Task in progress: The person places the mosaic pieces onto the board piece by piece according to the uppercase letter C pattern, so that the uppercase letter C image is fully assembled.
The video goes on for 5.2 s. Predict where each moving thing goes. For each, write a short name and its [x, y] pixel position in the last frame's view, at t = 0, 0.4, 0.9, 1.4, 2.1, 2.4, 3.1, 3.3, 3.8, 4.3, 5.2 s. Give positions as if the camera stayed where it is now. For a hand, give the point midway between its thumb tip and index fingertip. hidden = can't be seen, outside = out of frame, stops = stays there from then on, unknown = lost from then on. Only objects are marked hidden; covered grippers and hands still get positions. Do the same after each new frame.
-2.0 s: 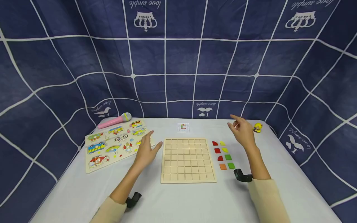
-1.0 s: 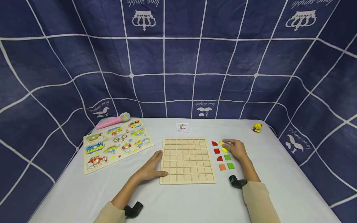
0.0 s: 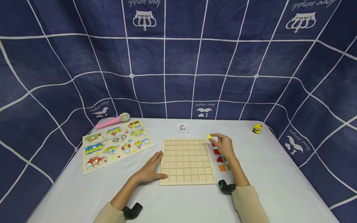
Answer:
yellow quarter-circle tile: [209, 137] [193, 141] [191, 147] stops
red square tile: [216, 152] [216, 152] [216, 152] [216, 152] [216, 152] [216, 152] [214, 149] [207, 147] [189, 144] [186, 147] [185, 147]
right hand: [209, 139] [192, 142] [190, 148] [190, 148] [213, 149] [218, 152] [214, 151] [207, 148] [189, 145] [185, 148] [204, 143]

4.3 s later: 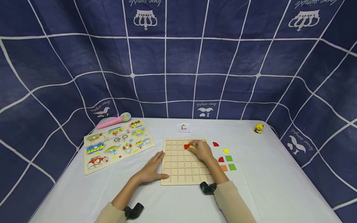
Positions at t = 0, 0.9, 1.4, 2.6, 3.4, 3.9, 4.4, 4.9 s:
yellow quarter-circle tile: [226, 151] [226, 151] [226, 151] [225, 148] [220, 147] [193, 145] [181, 146] [181, 147]
right hand: [186, 148] [206, 143] [227, 149] [224, 150] [221, 149] [193, 145] [180, 147] [179, 148]

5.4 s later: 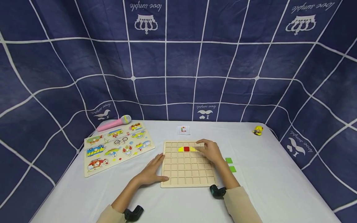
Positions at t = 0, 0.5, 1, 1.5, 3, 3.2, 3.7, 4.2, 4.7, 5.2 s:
green square tile: [229, 160] [229, 160] [229, 160] [217, 155] [181, 154] stops
green square tile: [233, 169] [233, 169] [233, 169] [233, 169] [233, 169] [233, 169] [233, 169] [233, 169] [232, 168] [216, 159]
right hand: [195, 147] [226, 155] [230, 162] [216, 157] [182, 155] [189, 155] [215, 160] [232, 170] [233, 170] [215, 161]

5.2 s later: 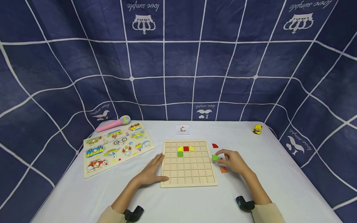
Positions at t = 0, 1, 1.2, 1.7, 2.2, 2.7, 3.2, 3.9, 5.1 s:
green square tile: [215, 158] [180, 159] stops
red quarter-circle tile: [221, 161] [221, 161] [221, 161] [221, 161] [221, 161] [221, 161] [220, 160] [219, 158] [183, 163]
right hand: [215, 161] [178, 161] [178, 162] [179, 162] [200, 157] [222, 163] [218, 163] [221, 161] [183, 166]

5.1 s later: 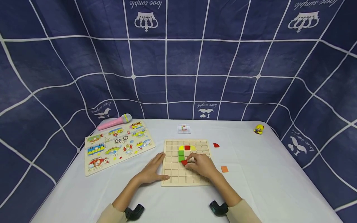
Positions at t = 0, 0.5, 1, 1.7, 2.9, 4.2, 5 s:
orange square tile: [224, 169] [224, 169] [224, 169] [225, 169] [198, 161] [188, 165] [188, 165]
right hand: [184, 166] [181, 168] [188, 168] [223, 170] [199, 164] [199, 159] [215, 145]

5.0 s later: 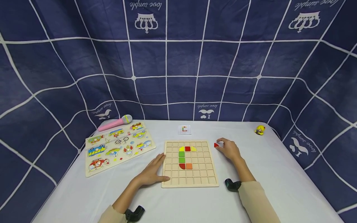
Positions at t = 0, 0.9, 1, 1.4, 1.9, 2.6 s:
red quarter-circle tile: [216, 146] [216, 147] [217, 146] [217, 146] [204, 154] hidden
right hand: [216, 146] [217, 148] [216, 148] [215, 149] [201, 157] unknown

